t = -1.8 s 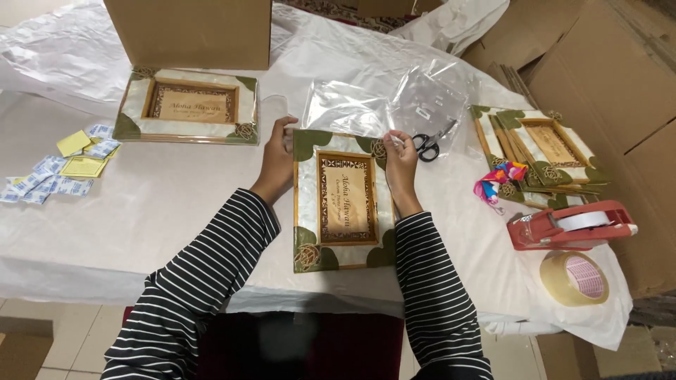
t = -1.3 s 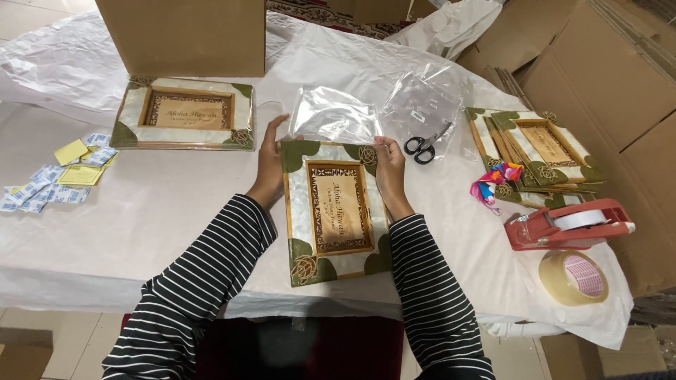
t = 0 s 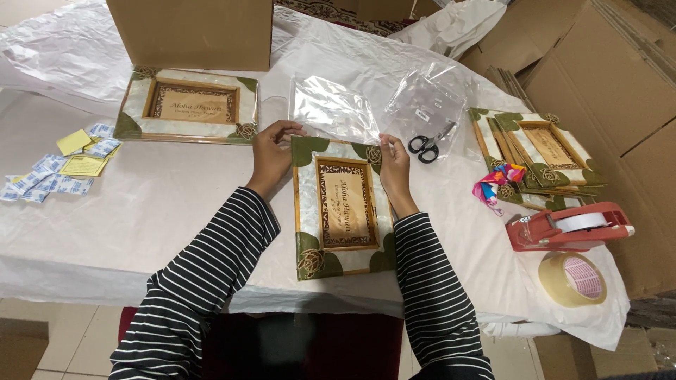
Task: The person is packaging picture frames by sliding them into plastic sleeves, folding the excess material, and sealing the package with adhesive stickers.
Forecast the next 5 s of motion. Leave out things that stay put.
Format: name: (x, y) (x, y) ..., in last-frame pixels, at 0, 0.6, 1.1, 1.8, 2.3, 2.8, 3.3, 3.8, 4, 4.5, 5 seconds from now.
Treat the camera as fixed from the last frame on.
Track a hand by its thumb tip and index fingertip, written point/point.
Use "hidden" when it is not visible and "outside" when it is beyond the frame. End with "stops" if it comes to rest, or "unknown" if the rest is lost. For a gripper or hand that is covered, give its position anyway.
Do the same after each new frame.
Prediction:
clear plastic sleeve with barcode: (334, 110) (332, 111) (329, 111) (330, 110) (335, 109) (330, 106) (318, 104) (312, 105) (313, 106) (314, 104) (321, 107)
left hand: (314, 143)/(301, 127) (309, 144)/(299, 117) (304, 147)/(303, 123) (301, 147)/(307, 130) (291, 139)/(306, 131) (288, 141)/(301, 131) (298, 140)/(299, 133) (294, 130)/(295, 128) (296, 135)/(295, 134) (298, 137)/(298, 139) (304, 140)/(305, 140)
right hand: (388, 139)/(382, 135) (393, 142)/(391, 136) (390, 137)/(383, 140) (390, 141)/(386, 142) (393, 136)/(391, 136) (396, 137)/(397, 135) (397, 139)/(397, 138) (391, 140)/(392, 140) (394, 138)/(393, 136) (396, 142)/(396, 142) (393, 144)/(392, 143)

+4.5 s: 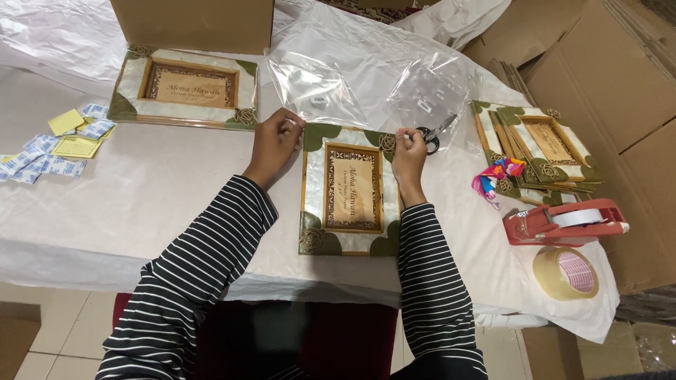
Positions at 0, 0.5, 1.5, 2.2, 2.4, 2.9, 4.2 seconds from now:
green and white picture frame: (352, 189) (349, 190) (346, 191) (347, 191) (347, 190) (346, 190) (335, 186)
clear plastic sleeve with barcode: (317, 90) (324, 93) (334, 98) (338, 98) (338, 98) (334, 98) (325, 94)
left hand: (300, 123)/(300, 125) (306, 127)/(306, 127) (304, 124)/(295, 103) (306, 127)/(297, 100) (307, 127)/(298, 100) (304, 125)/(294, 100) (287, 119)/(269, 104)
right hand: (400, 133)/(399, 132) (397, 134)/(395, 134) (396, 133)/(391, 125) (386, 134)/(388, 123) (386, 133)/(390, 123) (392, 128)/(392, 121) (377, 134)/(377, 125)

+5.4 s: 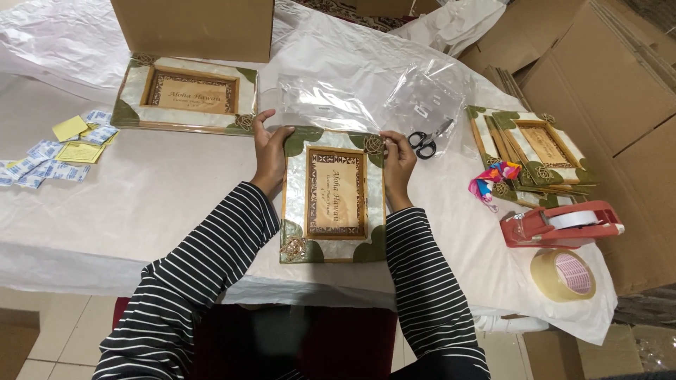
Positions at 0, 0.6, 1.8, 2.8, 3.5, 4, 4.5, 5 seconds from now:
left hand: (289, 127)/(271, 110) (298, 131)/(277, 112) stops

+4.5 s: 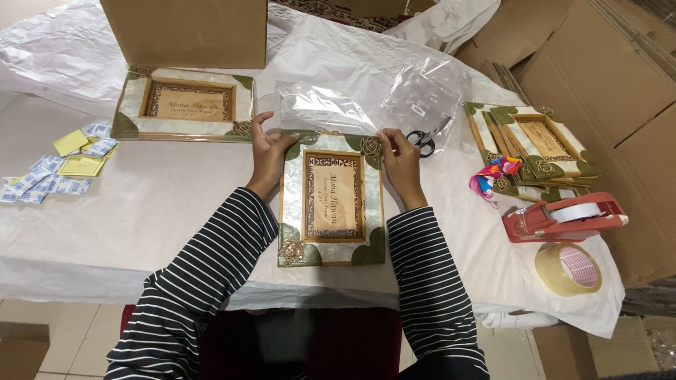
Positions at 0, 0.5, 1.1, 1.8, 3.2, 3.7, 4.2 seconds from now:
green and white picture frame: (333, 197) (333, 198) (332, 201) (343, 149) (352, 149) stops
clear plastic sleeve with barcode: (322, 108) (321, 107) (324, 109) (356, 47) (373, 14) (383, 16) (388, 25)
left hand: (294, 134)/(271, 114) (294, 135)/(271, 115) (298, 137)/(272, 114) (316, 81)/(267, 27) (324, 95)/(300, 33) stops
right hand: (382, 135)/(379, 136) (384, 139)/(382, 137) (385, 146)/(386, 143) (424, 100)/(430, 94) (441, 108)/(446, 100) (452, 121)/(471, 104) (447, 143)/(471, 114)

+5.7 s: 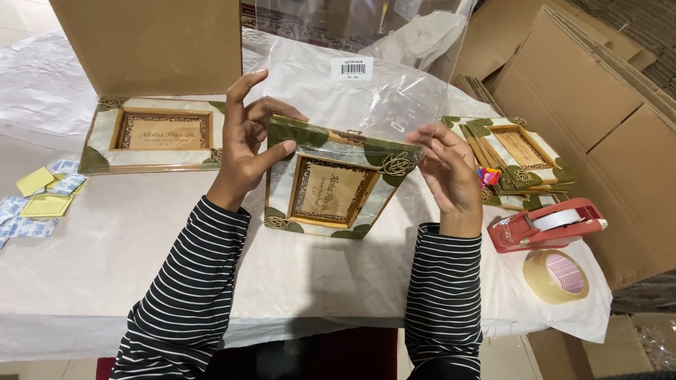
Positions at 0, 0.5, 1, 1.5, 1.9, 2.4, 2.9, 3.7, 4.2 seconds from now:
clear plastic sleeve with barcode: (357, 60) (359, 61) (353, 59) (348, 61) (347, 62) (352, 63) (349, 65) (351, 74) (347, 69)
left hand: (295, 140)/(265, 76) (296, 142)/(261, 75) (294, 144)/(256, 75) (296, 150)/(259, 78) (303, 145)/(257, 68) (299, 151)/(285, 100) (302, 147)/(283, 92) (298, 150)/(276, 92) (297, 149)/(277, 90)
right hand: (429, 145)/(422, 130) (421, 149)/(418, 142) (424, 138)/(418, 134) (424, 142)/(417, 139) (427, 142)/(421, 135) (425, 151)/(421, 144) (431, 159)/(422, 151) (431, 157)/(435, 153) (410, 172)/(418, 163)

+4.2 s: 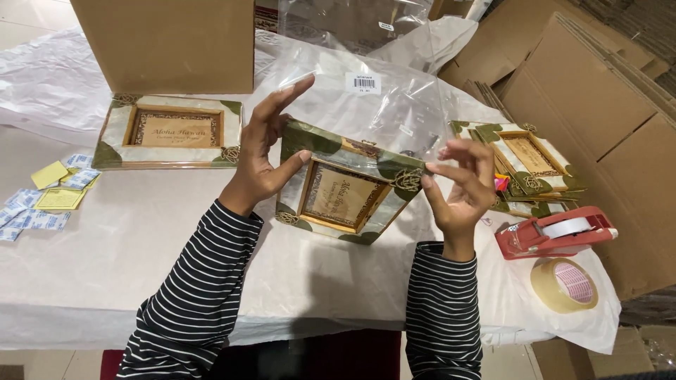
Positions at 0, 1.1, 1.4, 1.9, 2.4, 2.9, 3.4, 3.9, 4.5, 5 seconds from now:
green and white picture frame: (344, 189) (347, 187) (348, 185) (344, 187) (344, 190) (352, 197) (352, 192) (353, 188) (355, 179) (355, 178)
clear plastic sleeve with barcode: (361, 72) (375, 71) (378, 67) (365, 81) (364, 99) (375, 101) (376, 102) (369, 94) stops
left hand: (310, 149)/(292, 90) (308, 150)/(275, 76) (312, 151)/(304, 91) (302, 148)/(301, 111) (307, 149)/(302, 108) (315, 155)/(315, 118) (314, 152)/(315, 115) (314, 149)/(310, 118) (317, 144)/(314, 118) (317, 145)/(315, 122)
right hand: (422, 175)/(429, 167) (419, 181)/(420, 178) (431, 181)/(452, 162) (418, 195)/(411, 179) (425, 210)/(389, 154) (430, 203)/(402, 164) (452, 190)/(401, 145) (440, 181)/(441, 180) (445, 167)/(435, 170) (422, 177)/(437, 169)

